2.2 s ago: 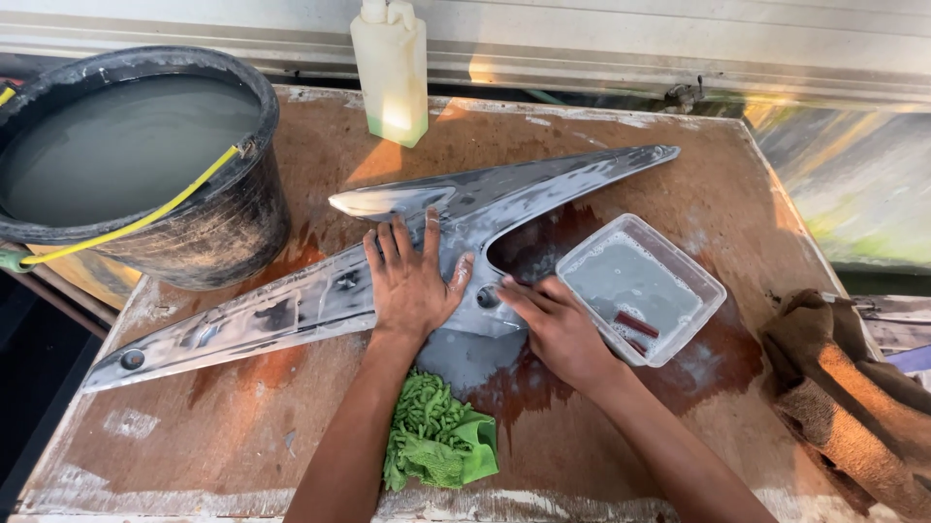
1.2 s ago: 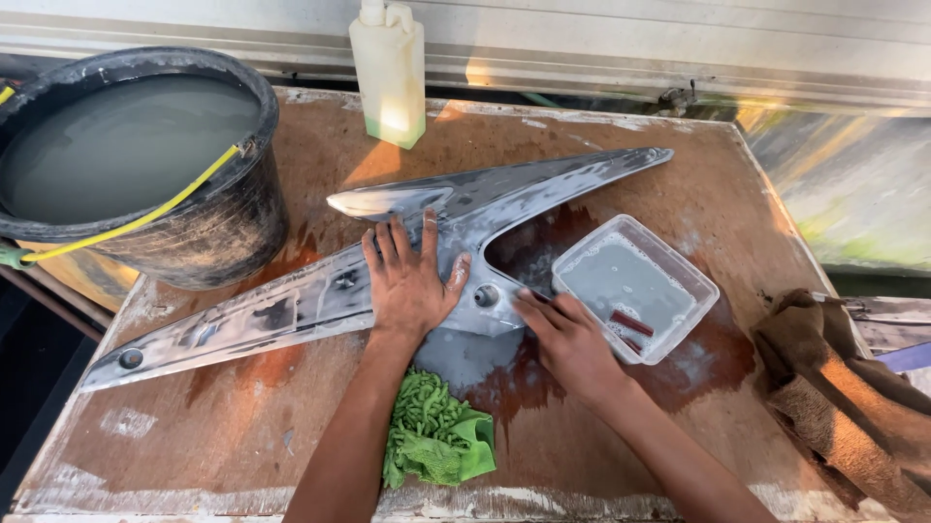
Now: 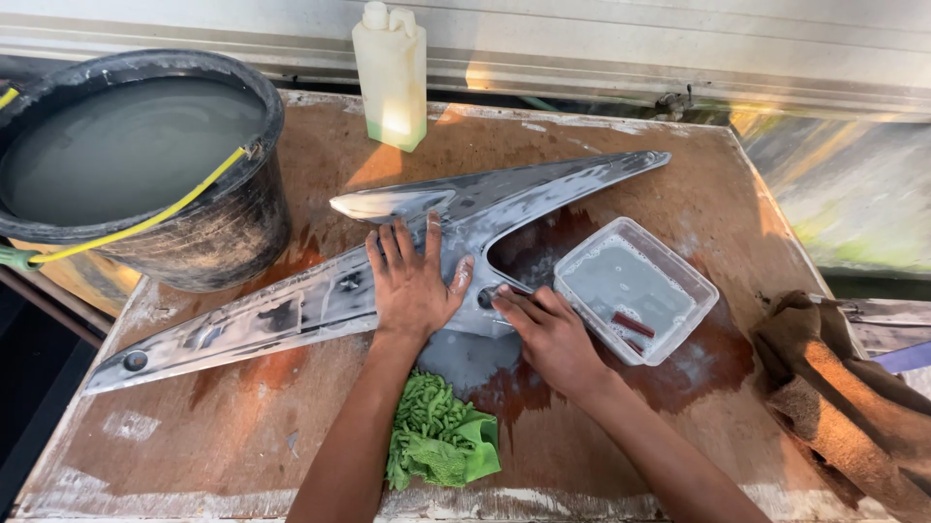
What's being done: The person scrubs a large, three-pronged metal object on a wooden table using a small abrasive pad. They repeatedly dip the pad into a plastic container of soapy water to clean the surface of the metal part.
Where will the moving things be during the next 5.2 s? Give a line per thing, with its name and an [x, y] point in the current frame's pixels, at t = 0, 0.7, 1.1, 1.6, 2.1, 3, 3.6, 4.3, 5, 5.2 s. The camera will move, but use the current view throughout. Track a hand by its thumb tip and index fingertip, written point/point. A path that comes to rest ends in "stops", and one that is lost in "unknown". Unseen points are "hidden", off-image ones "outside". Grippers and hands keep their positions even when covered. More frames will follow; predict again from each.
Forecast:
small dark abrasive pad: [519, 292] [529, 289] [531, 286] [545, 294] [534, 296] [528, 293] [546, 305] [554, 305] [539, 296] [515, 278]
right hand: [520, 316]/[490, 299] [534, 309]/[500, 294] [529, 304]/[500, 288] [543, 320]/[514, 300] [543, 318]/[517, 301] [532, 314]/[511, 300] [538, 327]/[525, 312] [550, 332]/[531, 313] [545, 325]/[511, 301] [520, 304]/[484, 281]

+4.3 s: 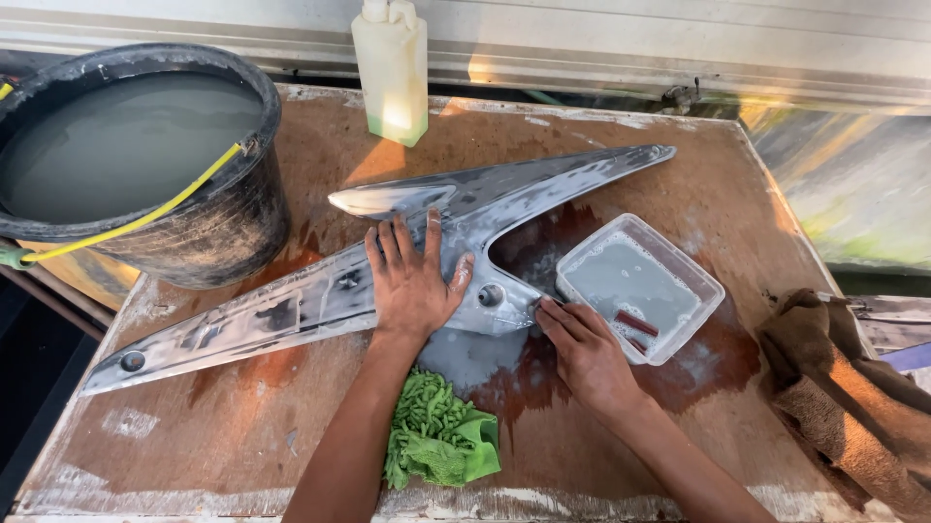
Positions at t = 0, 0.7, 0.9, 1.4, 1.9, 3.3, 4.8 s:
small dark abrasive pad: [556, 304] [541, 294] [516, 277] [514, 276] [524, 278] [556, 295] [549, 310]
left hand: [470, 256]/[431, 213] [470, 256]/[432, 214] [470, 257]/[432, 215] [468, 255]/[429, 213] [466, 254]/[429, 212] [472, 260]/[431, 213] [485, 273]/[435, 213]
right hand: [552, 331]/[533, 311] [547, 324]/[512, 300] [521, 303]/[485, 280] [519, 306]/[481, 281] [523, 303]/[490, 282] [554, 330]/[531, 287] [545, 345]/[522, 312]

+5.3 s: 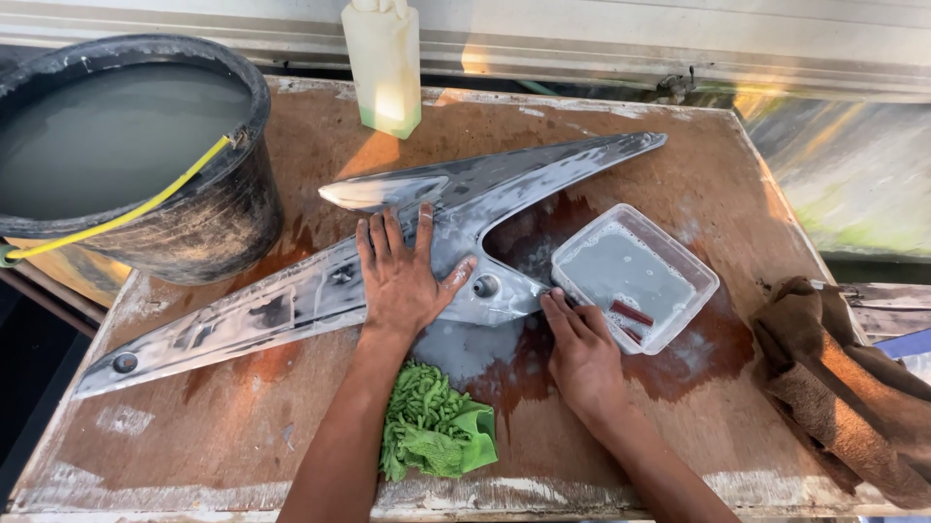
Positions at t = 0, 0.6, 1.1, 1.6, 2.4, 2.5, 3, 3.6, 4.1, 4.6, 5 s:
small dark abrasive pad: [569, 301] [525, 308] [550, 297] [548, 288] [542, 287] [528, 292] [511, 304] [540, 298] [542, 300] [520, 302] [529, 300]
left hand: [477, 261]/[425, 205] [469, 257]/[416, 207] [470, 256]/[416, 208] [479, 255]/[425, 205] [480, 233]/[417, 190] [478, 239]/[422, 190] [481, 247]/[436, 197] [488, 245]/[417, 202] stops
right hand: [561, 331]/[544, 294] [527, 339]/[494, 312] [548, 328]/[524, 302] [544, 322]/[522, 298] [546, 321]/[520, 298] [537, 326]/[508, 309] [517, 337]/[490, 323] [545, 337]/[518, 317] [548, 334]/[520, 313] [519, 342]/[493, 319] [532, 334]/[504, 314]

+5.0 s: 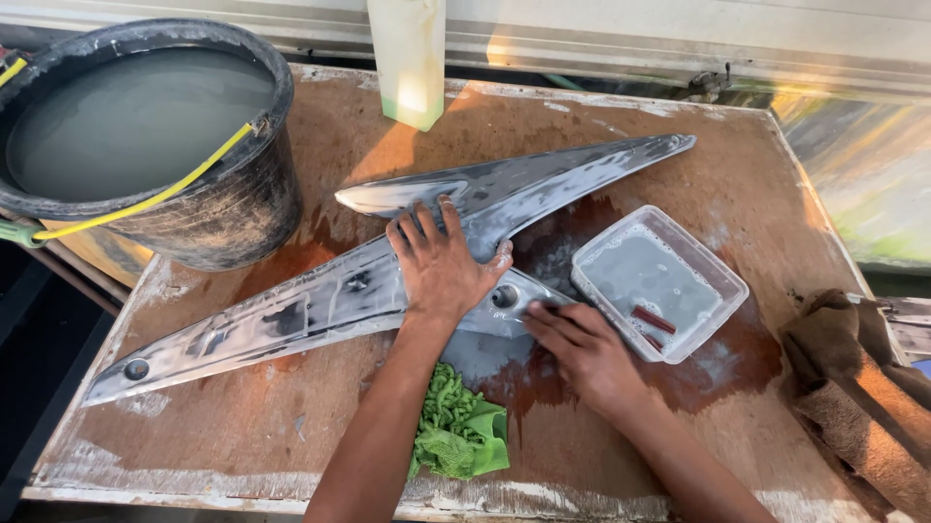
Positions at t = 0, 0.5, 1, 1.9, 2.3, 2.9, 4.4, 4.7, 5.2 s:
small dark abrasive pad: [548, 308] [532, 314] [562, 296] [556, 297] [535, 315] [535, 318] [545, 311] [568, 307] [570, 309]
right hand: [551, 344]/[523, 322] [529, 348]/[505, 331] [553, 326]/[531, 297] [544, 327]/[524, 305] [529, 346]/[507, 332] [529, 348]/[506, 334] [540, 343]/[516, 322] [564, 336]/[539, 310] [568, 340]/[541, 311]

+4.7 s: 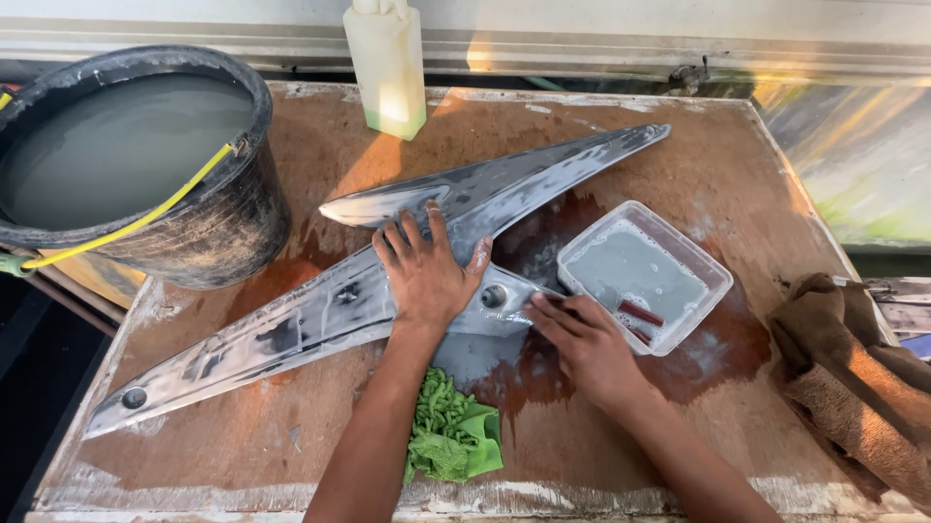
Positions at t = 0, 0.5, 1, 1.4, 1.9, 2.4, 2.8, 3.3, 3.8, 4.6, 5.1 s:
small dark abrasive pad: [551, 301] [554, 303] [560, 303] [568, 306] [572, 306] [561, 301] [521, 280] [513, 307] [523, 302] [541, 292] [528, 298]
left hand: [488, 239]/[428, 204] [488, 241]/[429, 206] [474, 236]/[431, 207] [474, 237]/[430, 207] [471, 235]/[430, 205] [469, 236]/[427, 206] [470, 235]/[428, 206] [468, 235]/[427, 204] [467, 234]/[424, 204] [472, 241]/[431, 203] [476, 252]/[434, 208]
right hand: [549, 329]/[523, 306] [552, 333]/[526, 306] [559, 329]/[528, 306] [567, 335]/[536, 310] [569, 340]/[542, 305] [555, 329]/[532, 301] [522, 311]/[494, 278] [519, 338]/[483, 313] [520, 325]/[495, 307] [536, 317]/[509, 289] [534, 326]/[494, 299]

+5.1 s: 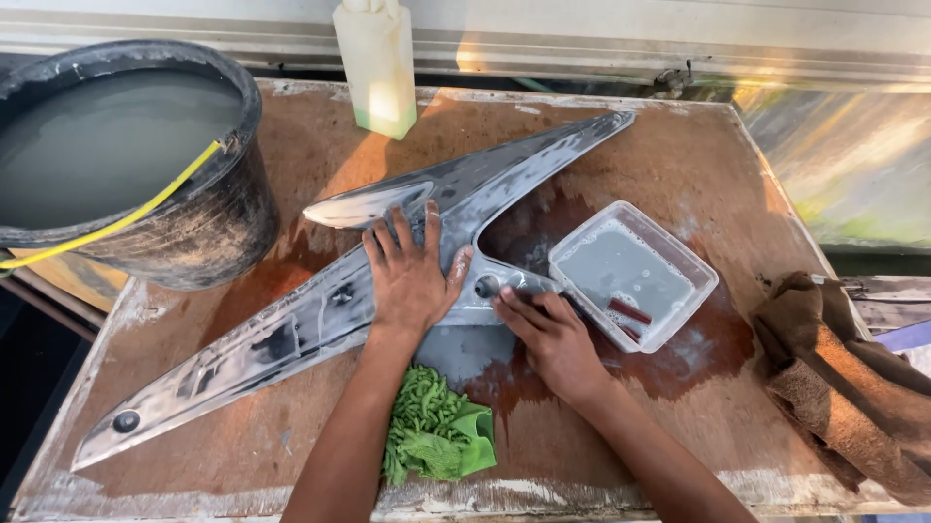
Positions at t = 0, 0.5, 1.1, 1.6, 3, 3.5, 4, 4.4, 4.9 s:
small dark abrasive pad: [522, 296] [535, 289] [525, 300] [534, 288] [517, 295] [537, 289] [558, 287] [555, 282] [550, 276]
left hand: [470, 251]/[429, 207] [480, 266]/[436, 208] [491, 281]/[436, 208] [487, 285]/[437, 210] [486, 280]/[437, 209] [487, 282]/[436, 210] [484, 277]/[433, 210] [484, 285]/[429, 207] [474, 279]/[414, 205]
right hand: [528, 324]/[489, 297] [529, 317]/[506, 289] [517, 329]/[492, 305] [517, 319]/[501, 291] [517, 323]/[491, 300] [530, 319]/[513, 292] [540, 309]/[534, 278] [536, 318]/[535, 275] [537, 314]/[525, 271]

